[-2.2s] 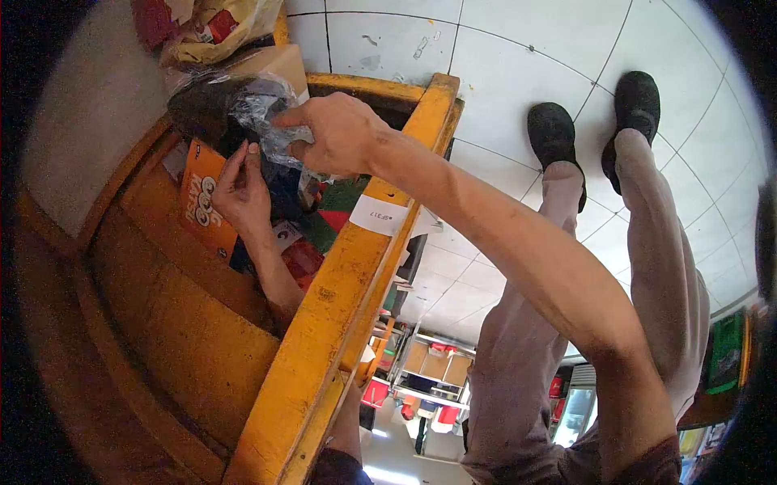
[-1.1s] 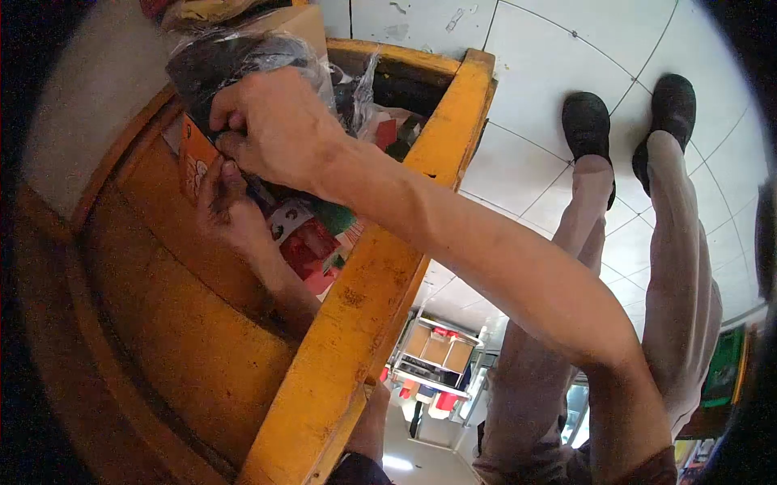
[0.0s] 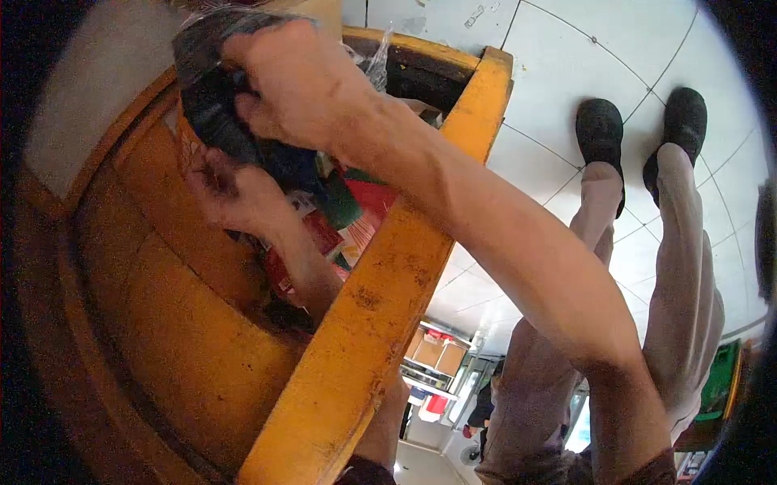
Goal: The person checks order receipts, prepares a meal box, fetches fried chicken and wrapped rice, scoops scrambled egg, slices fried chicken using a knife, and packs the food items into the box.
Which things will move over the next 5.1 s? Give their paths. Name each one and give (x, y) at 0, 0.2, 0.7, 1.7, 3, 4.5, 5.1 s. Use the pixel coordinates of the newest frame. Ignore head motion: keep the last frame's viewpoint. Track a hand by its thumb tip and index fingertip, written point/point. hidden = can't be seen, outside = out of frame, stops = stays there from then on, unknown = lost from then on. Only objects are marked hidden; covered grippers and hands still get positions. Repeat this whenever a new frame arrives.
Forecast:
orange and blue cardboard meal box: (188, 145) (185, 155) (200, 162) (434, 324) (716, 230) hidden outside
black plastic compartment tray: (231, 115) (229, 106) (213, 86) hidden (722, 275) hidden outside
stack of black trays in clear plastic wrap: (237, 55) (228, 46) (262, 50) hidden outside hidden hidden
left hand: (215, 149)/(213, 145) (207, 157)/(204, 154) (273, 195)/(246, 192) (447, 348)/(452, 342) outside unknown
right hand: (248, 102)/(240, 64) (261, 84)/(262, 38) (224, 129)/(243, 90) unknown

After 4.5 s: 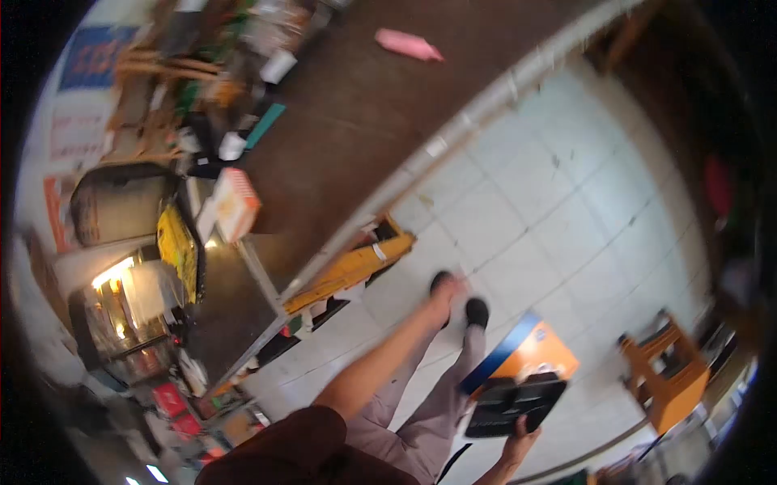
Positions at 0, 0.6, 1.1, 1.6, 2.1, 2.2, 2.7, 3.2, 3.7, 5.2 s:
orange and blue cardboard meal box: (524, 356) (239, 395) (242, 442) (154, 382) (127, 392) (139, 389) (118, 367) (113, 378) (127, 360) (201, 438)
black plastic compartment tray: (515, 406) (209, 384) (221, 341) (183, 361) (183, 361) (183, 361) (183, 361) (183, 361) (183, 361) (172, 455)
left hand: (453, 277)/(452, 274) (244, 420)/(245, 415) (246, 458)/(245, 448) (156, 391)/(160, 386) (126, 395)/(130, 376) (134, 380)/(140, 366) (132, 390)/(129, 372) (123, 391)/(118, 380) (106, 357)/(94, 350) (209, 451)/(210, 446)
right hand: (522, 416)/(527, 412) (178, 390)/(184, 375) (199, 326)/(194, 312) (157, 385)/(140, 364) (145, 419)/(137, 413) (155, 423)/(146, 411) (132, 389)/(115, 374) (108, 351)/(90, 341) (141, 335)/(142, 328) (169, 451)/(169, 453)

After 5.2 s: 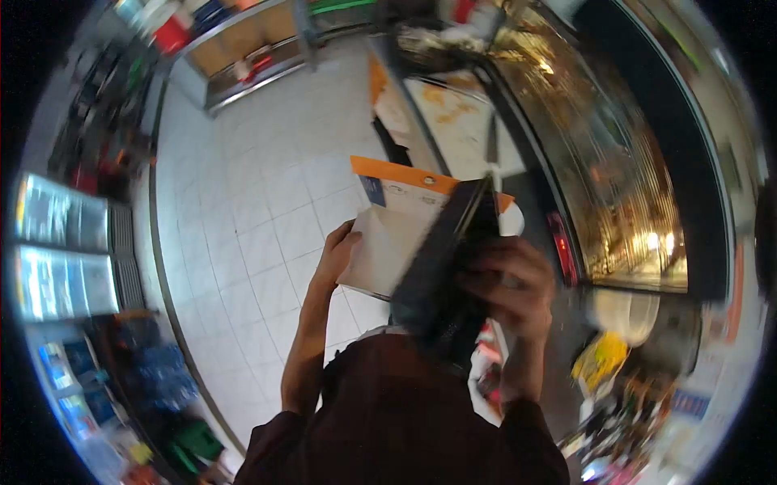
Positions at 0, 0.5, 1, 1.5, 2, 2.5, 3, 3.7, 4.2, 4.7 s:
orange and blue cardboard meal box: (401, 230) (198, 164) (138, 129) (98, 120) (111, 83) (131, 52) (143, 32) (152, 8) outside outside
black plastic compartment tray: (449, 273) (196, 189) (146, 149) (106, 127) (109, 91) (131, 55) (144, 34) (153, 9) outside outside
left hand: (356, 237)/(363, 224) (183, 213)/(190, 207) (129, 171)/(139, 170) (97, 142)/(100, 146) (101, 100)/(101, 98) (128, 61)/(129, 60) (138, 44)/(139, 45) (147, 13)/(149, 14) outside outside
right hand: (479, 295)/(468, 279) (202, 168)/(196, 177) (139, 138)/(137, 146) (98, 113)/(98, 111) (116, 79)/(120, 74) (136, 41)/(139, 37) (148, 23)/(150, 19) (159, 1)/outside outside outside

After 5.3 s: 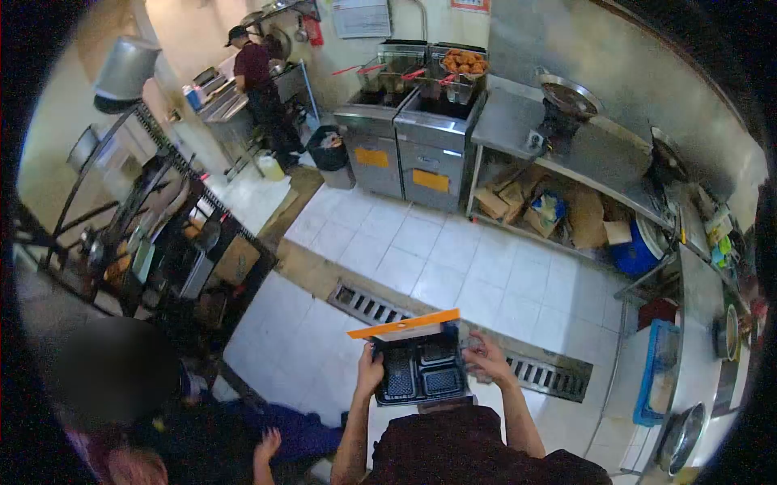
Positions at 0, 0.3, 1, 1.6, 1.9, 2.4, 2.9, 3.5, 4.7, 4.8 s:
orange and blue cardboard meal box: (413, 335) (297, 243) (287, 108) (288, 96) (306, 72) (356, 49) (356, 50) (313, 70) (331, 54) (332, 55)
black plastic compartment tray: (420, 369) (326, 272) (303, 117) (308, 104) (323, 81) (356, 62) (360, 62) (323, 82) (343, 60) (346, 63)
small clump of fried food pieces: hidden hidden hidden (389, 85) (389, 77) (363, 30) (346, 60) (307, 75) (328, 62) (331, 66)
small clump of fried food pieces: hidden hidden hidden (393, 85) (393, 85) hidden hidden (399, 97) (350, 40) (339, 49)
left hand: (373, 356)/(373, 346) (292, 274)/(288, 270) (282, 112)/(274, 116) (291, 97)/(283, 102) (303, 74)/(297, 79) (337, 57)/(338, 59) (337, 57)/(339, 61) (301, 70)/(303, 74) (321, 62)/(321, 64) (326, 66)/(324, 70)
right hand: (460, 354)/(466, 337) (407, 197)/(413, 193) (385, 43)/(387, 43) (389, 85)/(394, 82) (390, 76)/(393, 74) (365, 27)/(367, 26) (357, 34)/(356, 33) (398, 89)/(400, 88) (351, 39)/(349, 34) (343, 45)/(338, 40)

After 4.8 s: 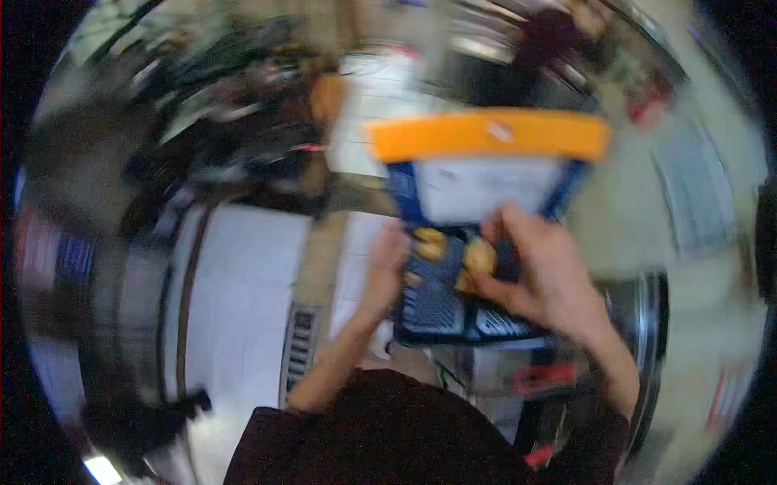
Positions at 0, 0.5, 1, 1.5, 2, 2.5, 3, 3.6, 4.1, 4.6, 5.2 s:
orange and blue cardboard meal box: (486, 200) (252, 444) outside outside hidden hidden hidden hidden hidden hidden hidden
black plastic compartment tray: (467, 285) (310, 464) outside outside hidden hidden hidden hidden hidden hidden hidden
small clump of fried food pieces: (429, 244) (284, 469) outside outside hidden hidden hidden hidden hidden hidden hidden
small clump of fried food pieces: (476, 264) (295, 448) outside outside hidden hidden hidden hidden hidden hidden hidden
left hand: (407, 240)/(411, 229) (270, 476)/(264, 463) outside outside unknown
right hand: (494, 279)/(507, 241) outside (141, 450)/(139, 448) (200, 464)/(200, 461) outside outside outside unknown

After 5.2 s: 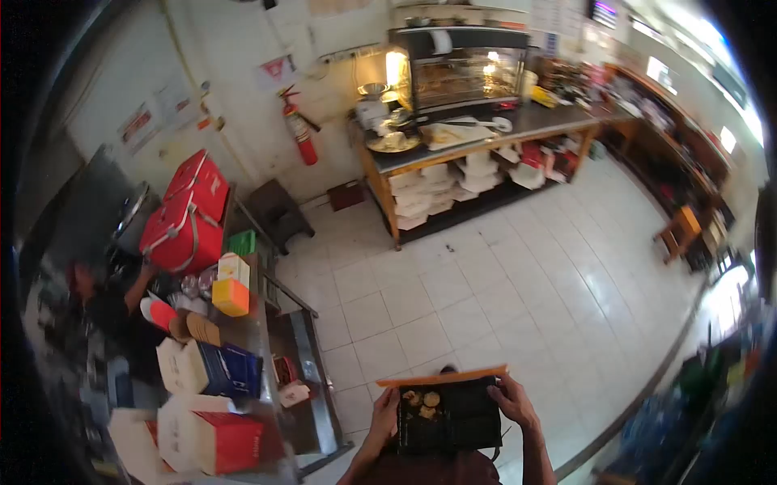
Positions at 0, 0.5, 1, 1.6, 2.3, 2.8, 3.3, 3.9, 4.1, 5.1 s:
orange and blue cardboard meal box: (443, 383) (566, 191) (557, 99) (540, 92) (537, 109) stops
black plastic compartment tray: (448, 416) (558, 204) (560, 110) (551, 100) (548, 118) stops
small clump of fried food pieces: (412, 398) (540, 191) (544, 105) (538, 100) (541, 119) (537, 117) (542, 118) (540, 117) stops
small clump of fried food pieces: (430, 405) (549, 196) (554, 106) (544, 99) (539, 117) stops
left hand: (400, 390)/(407, 386) (533, 182)/(532, 185) (545, 104)/(537, 102) (534, 98)/(532, 97) (534, 113)/(531, 112) stops
right hand: (494, 387)/(494, 375) (585, 194)/(580, 198) (568, 102)/(565, 105) (552, 90)/(549, 92) (547, 112)/(544, 112) (549, 108)/(546, 108) stops

